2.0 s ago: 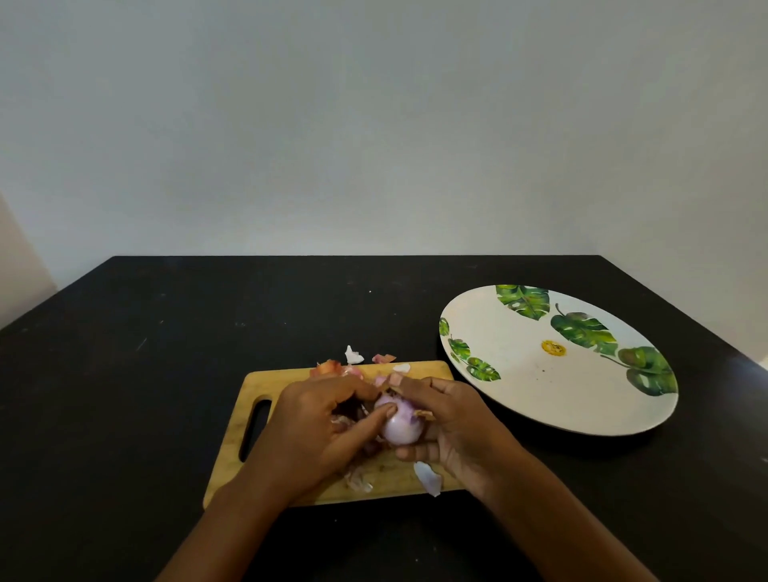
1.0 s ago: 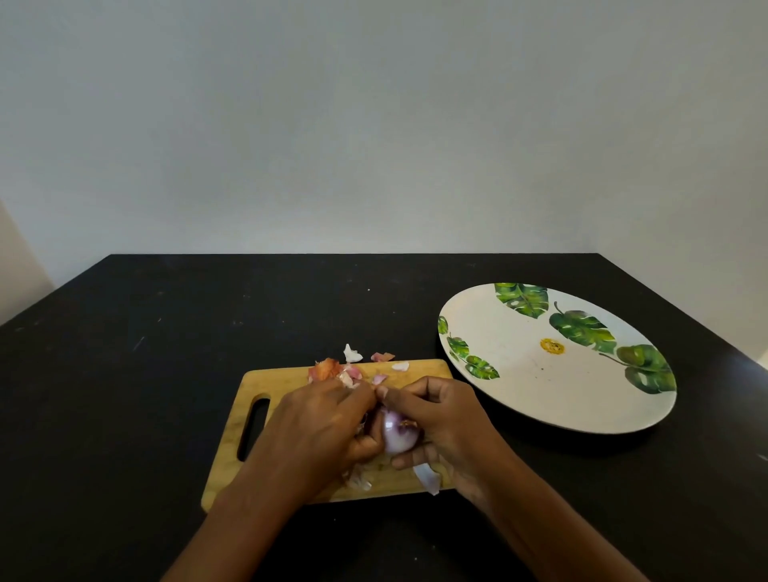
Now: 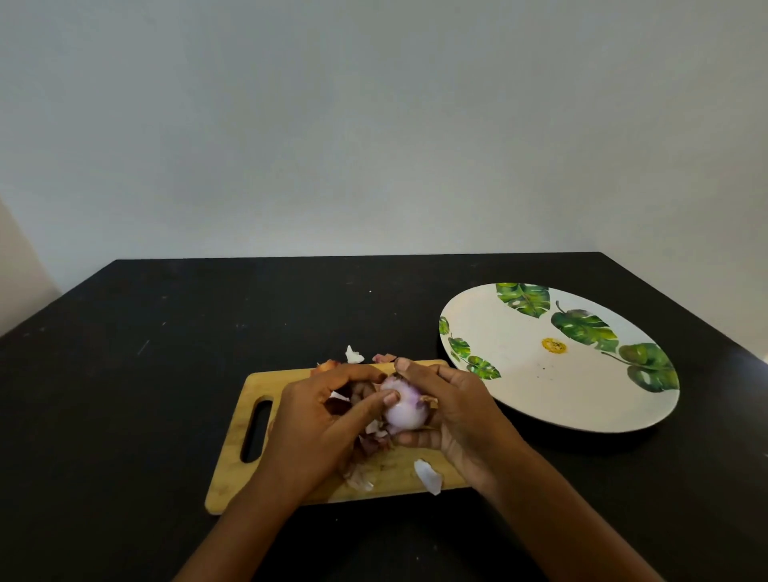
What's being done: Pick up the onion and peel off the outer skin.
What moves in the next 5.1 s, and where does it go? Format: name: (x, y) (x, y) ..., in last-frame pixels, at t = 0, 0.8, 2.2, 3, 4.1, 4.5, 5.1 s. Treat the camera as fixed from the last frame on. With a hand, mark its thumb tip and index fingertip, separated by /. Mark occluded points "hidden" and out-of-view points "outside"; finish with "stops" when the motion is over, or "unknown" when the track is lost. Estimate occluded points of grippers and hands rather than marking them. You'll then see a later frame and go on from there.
pale purple onion: (404, 404) (400, 419) (397, 404) (401, 415) (389, 388) (393, 402) (384, 400)
left hand: (389, 390)/(391, 370) (384, 389)/(377, 390) (372, 384)/(386, 372) (347, 363)/(366, 374) (385, 386)/(380, 351) (385, 400)/(382, 384) (341, 359)/(346, 360)
right hand: (393, 361)/(389, 382) (383, 376)/(393, 400) (398, 370)/(380, 378) (426, 388)/(385, 387) (396, 373)/(382, 360) (389, 378)/(380, 375) (377, 382)/(372, 346)

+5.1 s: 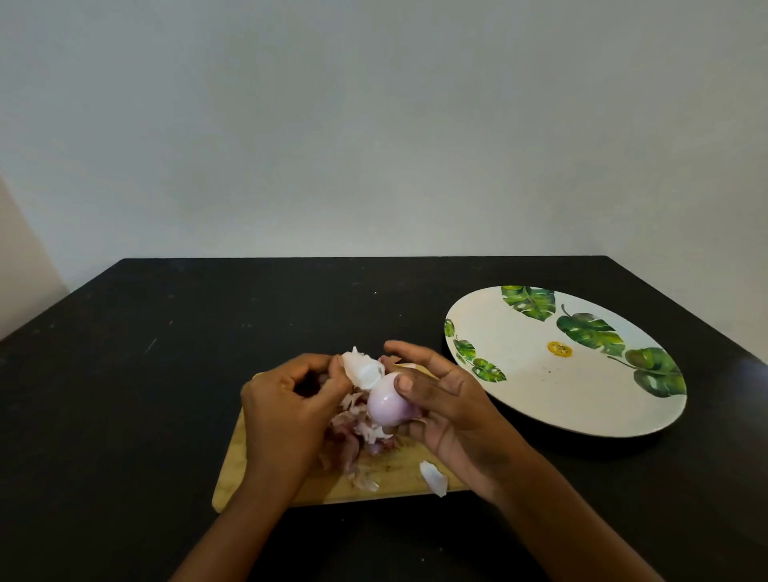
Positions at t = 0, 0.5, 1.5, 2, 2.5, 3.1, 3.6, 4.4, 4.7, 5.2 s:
pale purple onion: (391, 401) (387, 414) (393, 403) (391, 399) (389, 398) (410, 372) (403, 379) (385, 404) (385, 399) (393, 394)
left hand: (350, 359)/(354, 361) (326, 358)/(337, 363) (364, 371)/(363, 354) (393, 378)/(387, 362) (370, 369)/(375, 377) (351, 373)/(355, 353) (366, 370)/(372, 368) (371, 375)/(371, 401) (364, 366)/(366, 393) (371, 373)/(369, 391)
right hand: (385, 383)/(379, 347) (387, 403)/(373, 347) (400, 412)/(386, 357) (392, 392)/(390, 360) (391, 387)/(385, 360) (426, 358)/(398, 348) (404, 380)/(396, 351) (385, 421)/(382, 356) (391, 407)/(376, 355) (386, 402)/(388, 348)

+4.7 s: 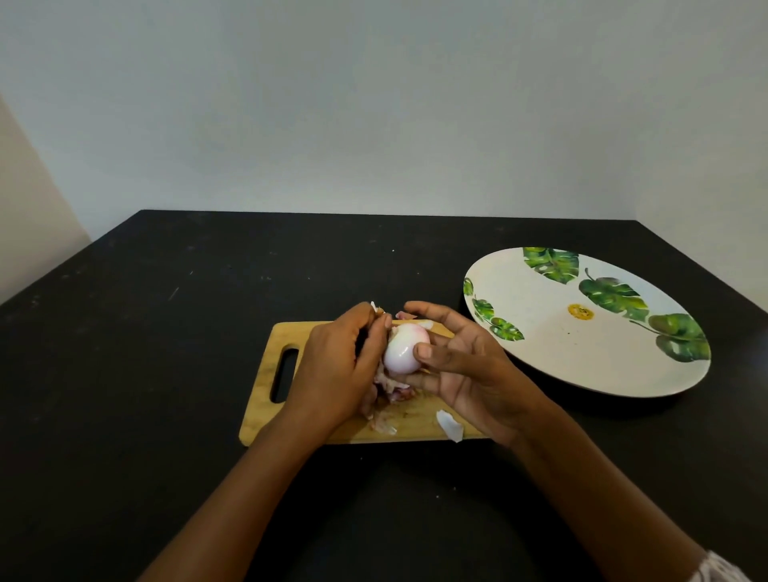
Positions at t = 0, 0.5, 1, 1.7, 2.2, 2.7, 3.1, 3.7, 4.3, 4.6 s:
pale purple onion: (406, 348) (414, 344) (417, 332) (410, 337) (423, 331) (416, 352) (409, 359) (415, 363) (420, 341) (417, 334)
left hand: (386, 316)/(388, 341) (393, 323)/(389, 341) (393, 313)/(379, 299) (374, 312)/(366, 333) (365, 314)/(372, 287) (406, 329)/(400, 352) (397, 331)/(393, 354) (385, 320)/(369, 358) (410, 328)/(397, 348) (402, 314)/(396, 356)
right hand: (413, 355)/(397, 307) (408, 351)/(410, 301) (407, 346)/(427, 292) (406, 350)/(419, 293) (405, 349)/(433, 301) (384, 363)/(403, 305) (372, 365)/(396, 310) (384, 360)/(415, 328) (398, 330)/(431, 308) (388, 362)/(405, 307)

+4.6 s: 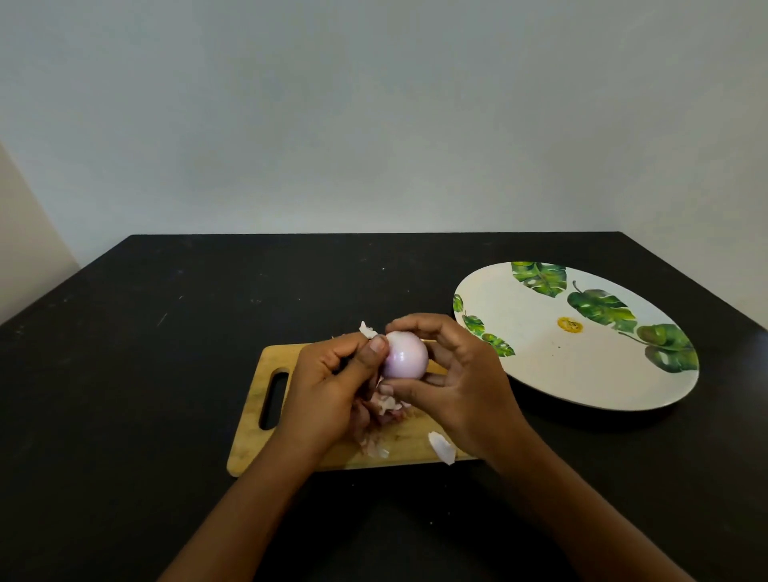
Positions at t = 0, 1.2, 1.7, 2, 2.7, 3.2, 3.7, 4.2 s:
pale purple onion: (404, 356) (420, 347) (411, 363) (404, 366) (399, 365) (395, 353) (394, 367) (389, 359)
left hand: (389, 336)/(384, 379) (385, 344)/(380, 369) (392, 343)/(388, 371) (381, 342)/(397, 356) (366, 350)/(364, 361) (354, 320)/(362, 334) (373, 341)/(370, 361) (368, 330)/(364, 363)
right hand: (377, 385)/(392, 329) (426, 339)/(402, 317) (407, 340)/(383, 339) (403, 349)/(378, 341) (374, 374)/(390, 342) (386, 354)/(385, 323) (390, 365)/(380, 341) (374, 371)/(380, 333)

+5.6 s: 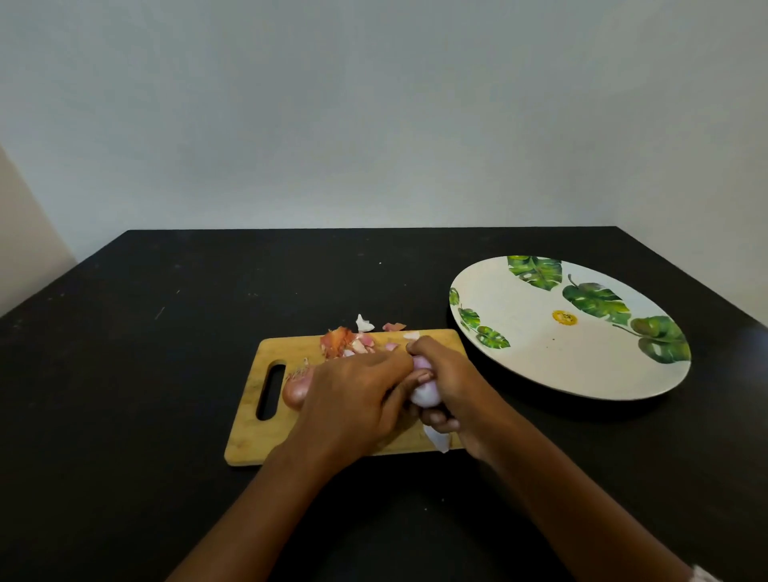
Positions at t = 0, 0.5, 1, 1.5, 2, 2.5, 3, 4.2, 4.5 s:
pale purple onion: (425, 382) (437, 383) (434, 368) (417, 347) (400, 354) (401, 360) (398, 365) (382, 355) (382, 348)
left hand: (422, 362)/(408, 381) (424, 351)/(416, 409) (390, 318)/(397, 382) (439, 366)/(418, 321) (426, 370)/(408, 334) (438, 383)/(412, 342) (421, 370)/(394, 342) (413, 373)/(405, 319) (409, 371)/(402, 317)
right hand: (407, 343)/(415, 396) (406, 366)/(417, 369) (421, 337)/(417, 378) (437, 299)/(408, 318) (395, 347)/(409, 336) (405, 342)/(411, 349) (404, 333)/(410, 344) (403, 344)/(399, 342) (413, 326)/(405, 329)

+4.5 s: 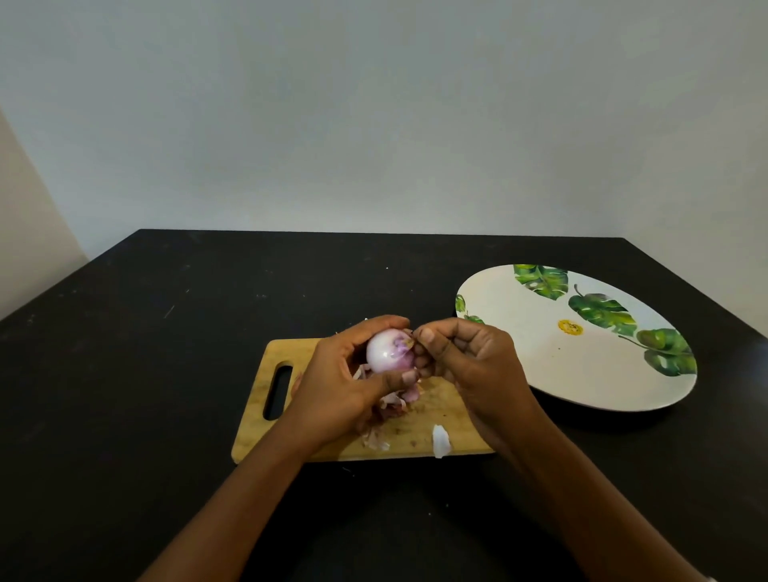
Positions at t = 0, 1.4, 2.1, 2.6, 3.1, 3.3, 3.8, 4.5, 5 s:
pale purple onion: (390, 352) (387, 326) (380, 338) (387, 360) (399, 357) (390, 345) (406, 356) (391, 345) (395, 367)
left hand: (416, 375)/(410, 322) (397, 334)/(382, 280) (415, 362)/(390, 303) (405, 382)/(407, 324) (427, 390)/(417, 327) (421, 376)/(404, 316) (433, 384)/(422, 331) (403, 334)/(410, 325) (419, 333)/(433, 352)
right hand: (421, 331)/(413, 334) (434, 324)/(427, 329) (411, 341)/(409, 322) (406, 376)/(404, 363) (420, 353)/(424, 380) (422, 328)/(411, 347) (422, 326)/(433, 366) (440, 305)/(444, 365) (409, 339)/(429, 390)

